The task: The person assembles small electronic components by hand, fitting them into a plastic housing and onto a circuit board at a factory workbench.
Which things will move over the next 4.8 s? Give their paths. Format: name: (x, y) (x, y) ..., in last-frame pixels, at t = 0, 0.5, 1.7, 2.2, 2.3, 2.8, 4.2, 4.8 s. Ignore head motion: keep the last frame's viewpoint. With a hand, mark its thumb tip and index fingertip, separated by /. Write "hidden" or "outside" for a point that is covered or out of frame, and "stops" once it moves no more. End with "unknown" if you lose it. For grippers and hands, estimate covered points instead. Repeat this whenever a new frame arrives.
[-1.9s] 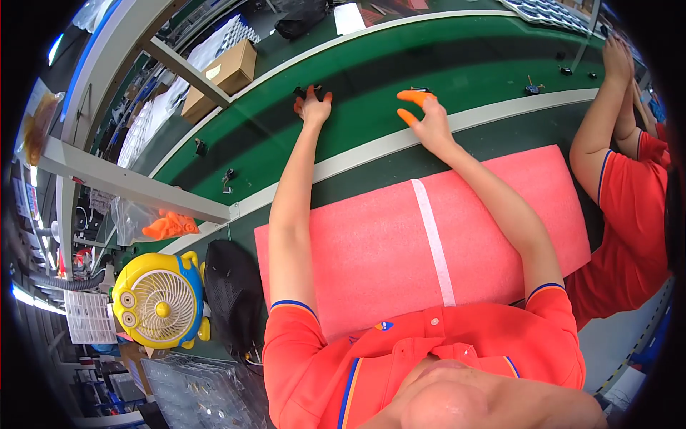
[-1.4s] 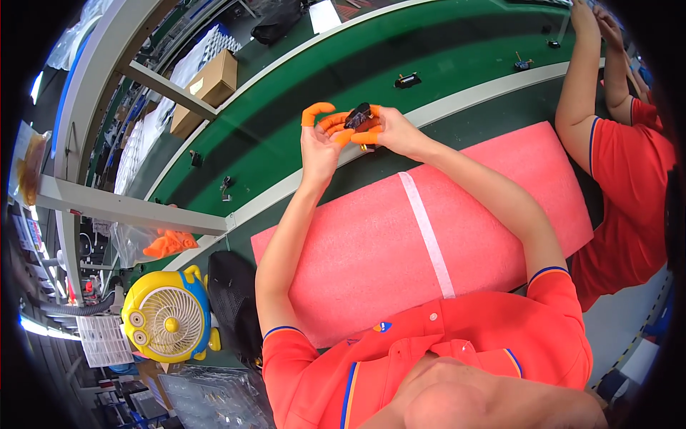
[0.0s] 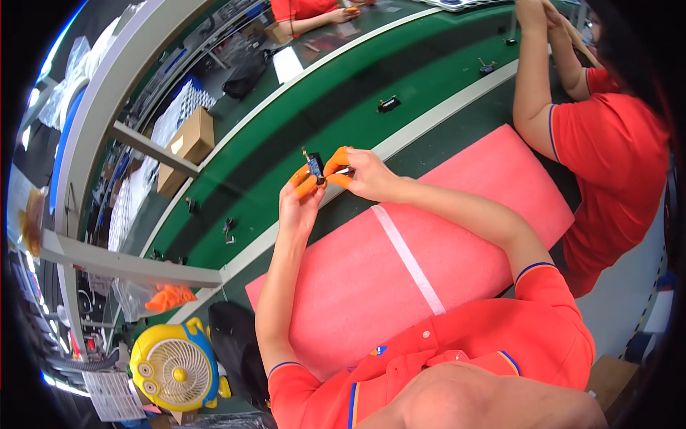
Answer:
black housing with blue circuit board: (315, 166) (316, 168) (310, 176) (313, 182) (312, 183) (307, 192) (346, 135) (346, 135)
black housing with blue circuit board: (228, 225) (228, 225) (228, 225) (228, 225) (228, 225) (228, 225) (285, 187) (299, 176)
left hand: (309, 176)/(310, 163) (312, 180)/(311, 162) (319, 181)/(308, 161) (326, 188)/(321, 166) (327, 189)/(321, 168) (320, 188)/(310, 170) (285, 190)/(281, 180) (301, 185)/(295, 168)
right hand: (333, 176)/(330, 169) (334, 174)/(329, 170) (343, 176)/(339, 168) (347, 188)/(331, 184) (344, 188)/(332, 184) (331, 193)/(314, 174) (308, 193)/(306, 164) (310, 191)/(308, 189)

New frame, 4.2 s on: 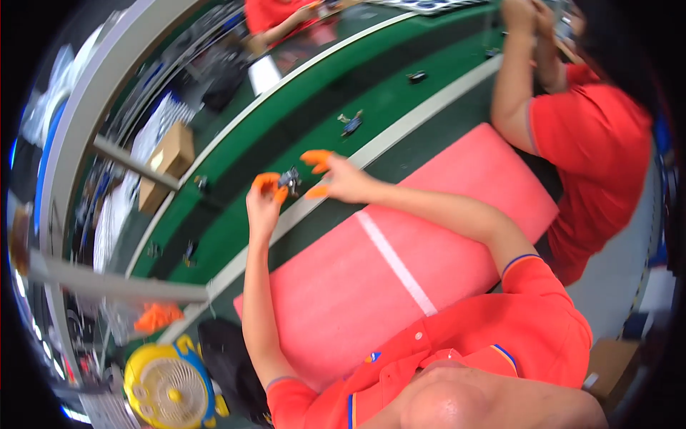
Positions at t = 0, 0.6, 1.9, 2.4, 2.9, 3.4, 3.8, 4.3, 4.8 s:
black housing with blue circuit board: (289, 180) (311, 161) (291, 182) (282, 186) (282, 188) (278, 192) (274, 194) (279, 198) (282, 201)
left hand: (283, 190)/(278, 179) (305, 180)/(298, 161) (295, 186)/(297, 170) (289, 188)/(292, 174) (288, 186)/(291, 172) (284, 190)/(286, 174) (291, 196)/(287, 179) (295, 199)/(289, 179) (300, 202)/(293, 180)
right hand: (310, 190)/(307, 159) (314, 185)/(311, 184) (317, 183)/(312, 177) (314, 184)/(307, 179) (309, 182)/(305, 175) (314, 179)/(301, 181) (312, 193)/(298, 186) (321, 195)/(304, 190) (320, 205)/(306, 203)

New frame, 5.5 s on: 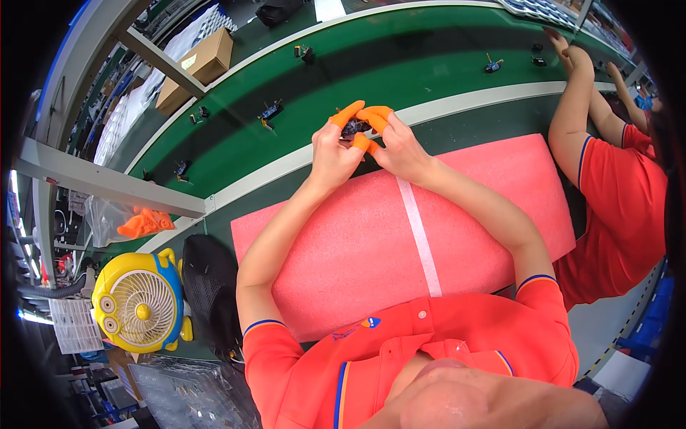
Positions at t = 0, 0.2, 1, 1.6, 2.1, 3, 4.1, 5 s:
black housing with blue circuit board: (356, 127) (357, 119) (476, 68) stops
black housing with blue circuit board: (271, 110) (271, 110) (291, 103) (369, 103) (363, 95) (376, 98) (377, 98) (364, 103)
left hand: (357, 136)/(359, 100) (359, 129)/(358, 92) (282, 111)/(274, 100) (356, 114)/(355, 91) (356, 114)/(355, 89) (359, 105)/(365, 95) (367, 106)/(369, 93) (361, 113)/(355, 92)
right hand: (370, 138)/(362, 114) (368, 129)/(365, 105) (364, 116)/(364, 99) (356, 132)/(353, 118) (365, 119)/(360, 118) (382, 108)/(378, 101) (383, 111)/(382, 102) (388, 118)/(383, 104)

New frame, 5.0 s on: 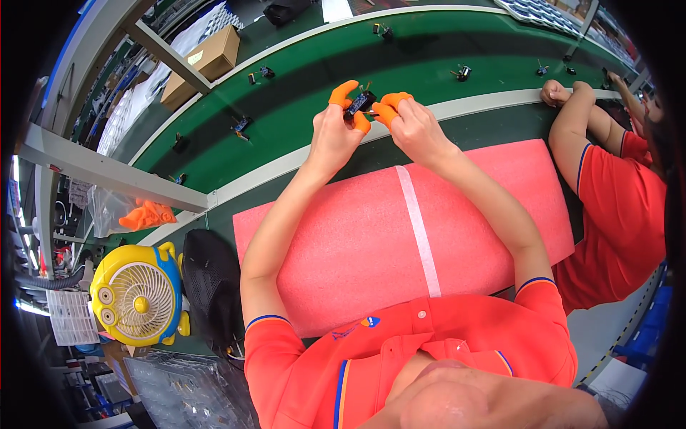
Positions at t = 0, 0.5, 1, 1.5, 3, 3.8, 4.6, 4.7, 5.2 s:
black housing with blue circuit board: (360, 105) (369, 108) (366, 115) (373, 114) (477, 76) stops
black housing with blue circuit board: (242, 125) (242, 125) (242, 125) (242, 125) (407, 94) (399, 79) (401, 89) (399, 91) (408, 85)
left hand: (359, 114)/(354, 94) (370, 122)/(370, 97) (376, 122)/(367, 102) (378, 123)/(376, 89) (380, 112)/(379, 96) (375, 102)/(374, 74) (364, 98)/(370, 90) (361, 99)/(368, 91) (370, 99)/(377, 84)
right hand: (386, 120)/(381, 105) (392, 130)/(376, 118) (382, 123)/(379, 95) (379, 131)/(376, 104) (380, 115)/(378, 100) (390, 104)/(384, 103) (400, 110)/(397, 104) (399, 112)/(393, 110) (400, 104)/(395, 96)

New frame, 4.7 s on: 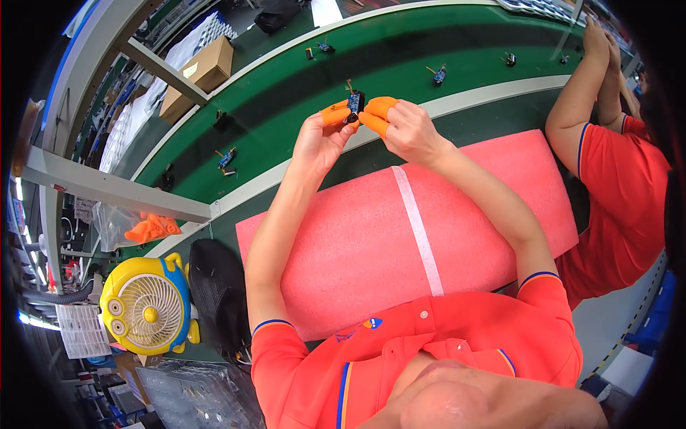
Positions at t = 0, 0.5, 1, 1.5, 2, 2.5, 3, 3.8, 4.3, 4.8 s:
black housing with blue circuit board: (356, 104) (357, 100) (362, 103) (359, 101) (356, 105) (362, 108) (371, 107) stops
left hand: (338, 108)/(345, 99) (344, 109)/(351, 93) (351, 111)/(358, 92) (347, 107)/(354, 91) (360, 122)/(357, 104) (363, 119)/(361, 97) (375, 123)/(368, 100) (366, 124)/(367, 89) (376, 119)/(369, 84) (358, 117)/(358, 86)
right hand: (375, 118)/(368, 117) (372, 111)/(368, 103) (377, 111)/(371, 107) (375, 109)/(372, 100) (371, 120)/(368, 108) (386, 127)/(383, 121) (386, 116)/(372, 94) (381, 118)/(372, 93) (381, 121)/(376, 100) (377, 113)/(374, 98)

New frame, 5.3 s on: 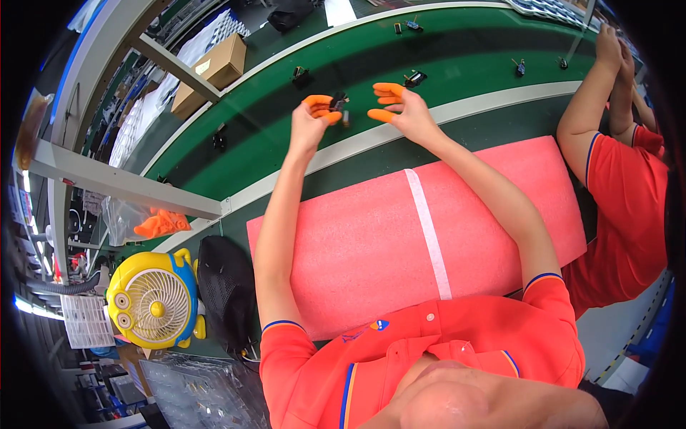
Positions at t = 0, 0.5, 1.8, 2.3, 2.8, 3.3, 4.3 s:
black housing with blue circuit board: (338, 103) (374, 93) (376, 101) (372, 107) (376, 110) (379, 111) (388, 106)
left hand: (336, 117)/(334, 100) (364, 111)/(360, 88) (368, 115)/(368, 98) (363, 119)/(359, 101) (372, 122)/(370, 103) (378, 123)/(372, 100) (369, 121)/(372, 93)
right hand: (374, 107)/(376, 92) (376, 112)/(371, 112) (379, 116)/(380, 107) (385, 121)/(383, 107) (389, 129)/(391, 126) (393, 123)/(379, 102) (380, 119)/(376, 101)

